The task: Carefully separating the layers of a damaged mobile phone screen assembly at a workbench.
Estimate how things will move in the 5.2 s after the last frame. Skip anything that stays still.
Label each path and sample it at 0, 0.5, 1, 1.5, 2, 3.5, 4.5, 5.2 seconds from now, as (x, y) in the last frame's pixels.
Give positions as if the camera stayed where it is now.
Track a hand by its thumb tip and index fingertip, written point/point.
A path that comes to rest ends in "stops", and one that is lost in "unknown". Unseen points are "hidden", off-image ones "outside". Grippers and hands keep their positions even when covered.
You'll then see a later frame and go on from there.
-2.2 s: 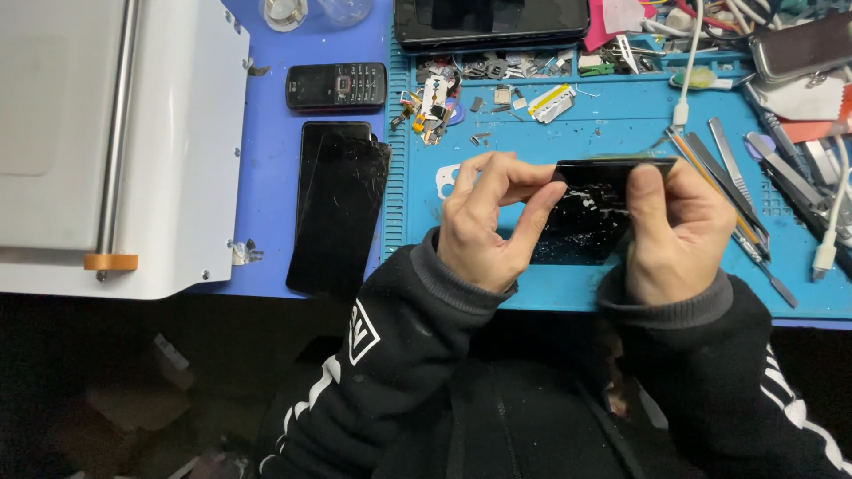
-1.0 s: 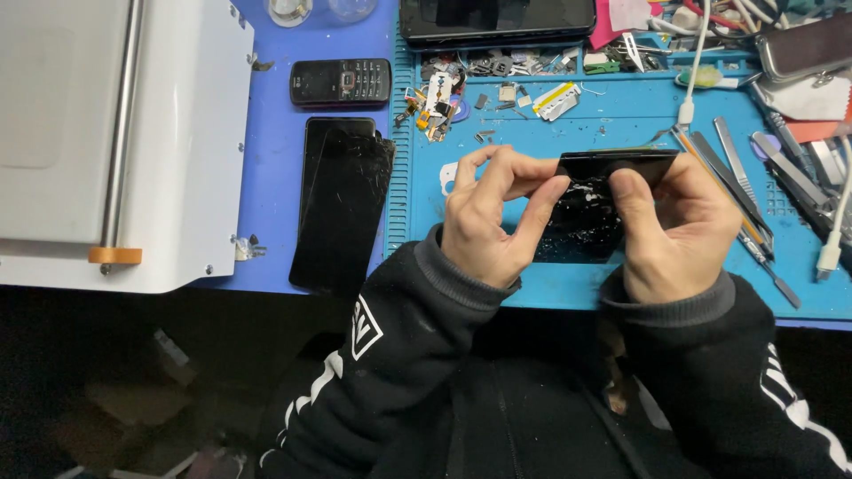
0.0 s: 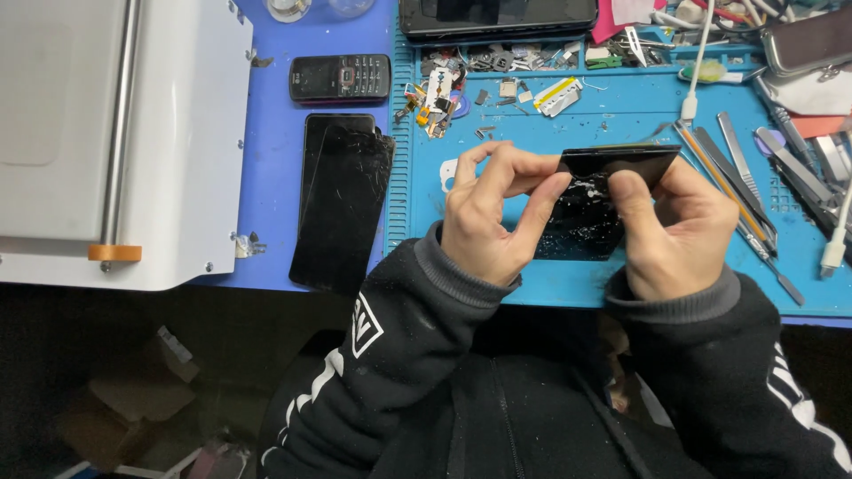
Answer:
right hand: (621, 181)/(615, 176) (627, 196)/(619, 177) (616, 204)/(621, 173) (613, 203)/(617, 172) (602, 194)/(613, 165) (598, 195)/(616, 161) (596, 200)/(614, 166) (609, 207)/(620, 167)

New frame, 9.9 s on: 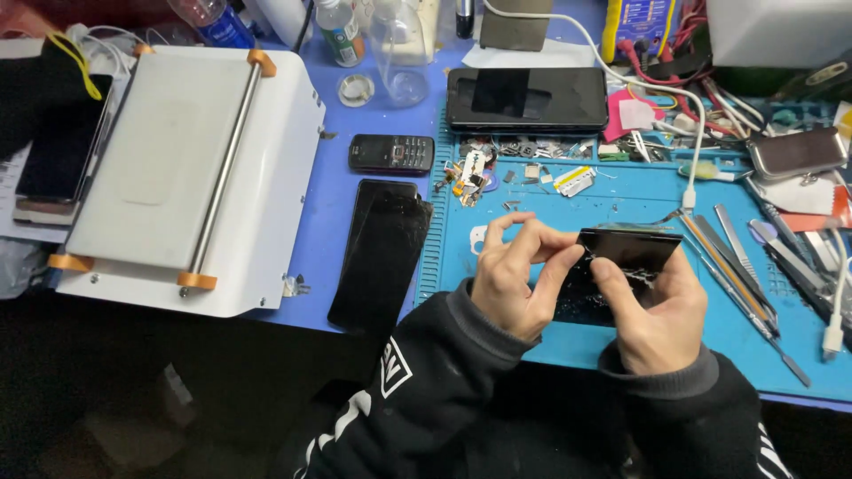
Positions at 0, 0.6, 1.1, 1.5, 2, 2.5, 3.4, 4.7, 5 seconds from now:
right hand: (601, 263)/(619, 235) (598, 271)/(613, 240) (599, 273)/(614, 242) (603, 262)/(619, 242) (602, 260)/(612, 241) (606, 255)/(612, 239) (599, 278)/(620, 245) (604, 262)/(618, 253) (604, 275)/(618, 244)

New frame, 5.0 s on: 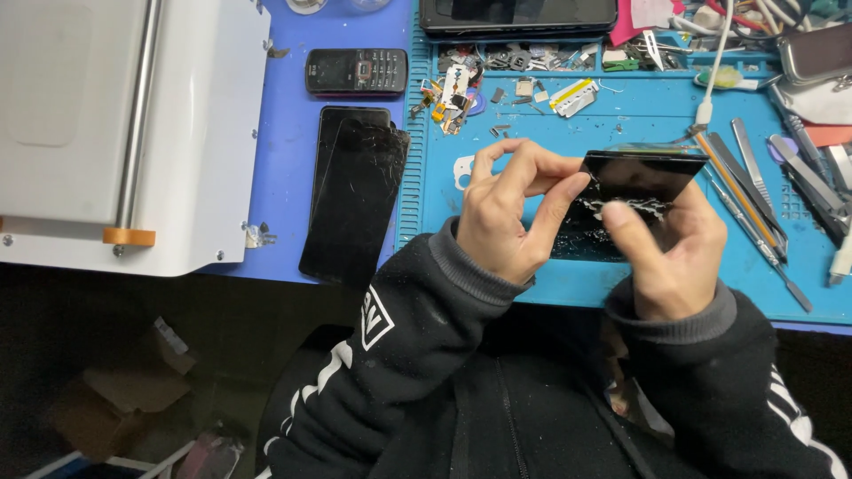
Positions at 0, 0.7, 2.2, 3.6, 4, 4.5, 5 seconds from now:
left hand: (576, 186)/(570, 177) (576, 181)/(571, 173) (575, 181)/(574, 171) (605, 201)/(586, 183) (583, 189)/(573, 184) (598, 181)/(594, 180) (606, 179)/(591, 178)
right hand: (607, 205)/(624, 168) (621, 193)/(624, 181) (597, 206)/(622, 175) stops

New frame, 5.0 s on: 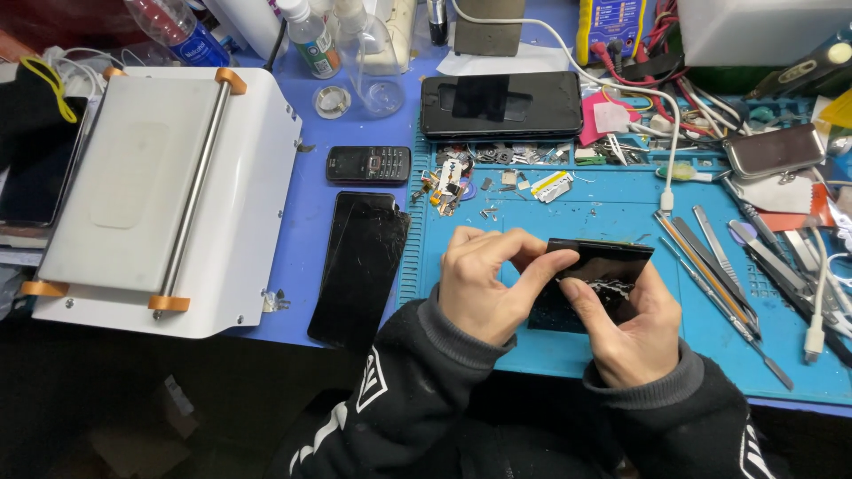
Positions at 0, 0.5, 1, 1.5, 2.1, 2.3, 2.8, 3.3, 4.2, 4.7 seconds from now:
left hand: (566, 263)/(554, 261) (553, 270)/(551, 249) (542, 270)/(545, 255) (550, 267)/(550, 257) (551, 274)/(550, 262) (546, 281)/(550, 254) (545, 279)/(546, 252) (547, 265)/(548, 247) (565, 261)/(566, 250) (548, 257)/(560, 244)

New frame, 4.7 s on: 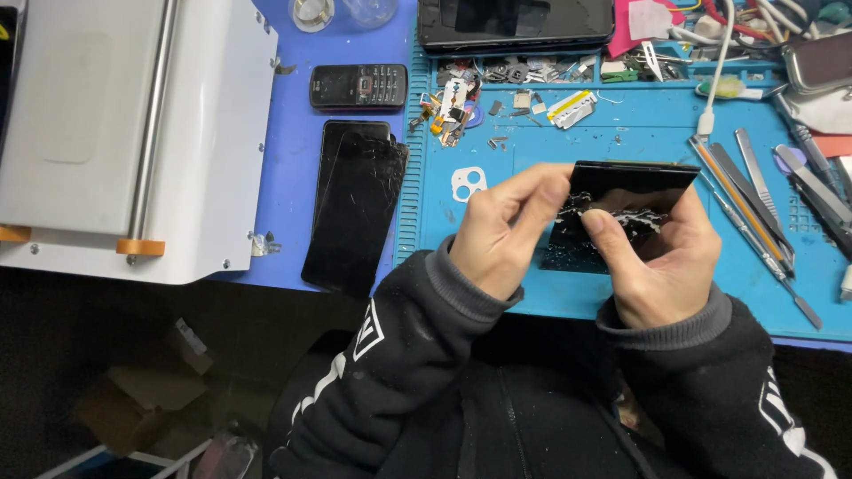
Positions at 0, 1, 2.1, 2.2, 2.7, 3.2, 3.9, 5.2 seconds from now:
left hand: (569, 191)/(583, 176) (574, 215)/(577, 194) (577, 209)/(575, 199) (579, 215)/(574, 199) (580, 214)/(580, 201) (589, 207)/(585, 198) (587, 205)/(579, 199) (584, 207)/(584, 186)

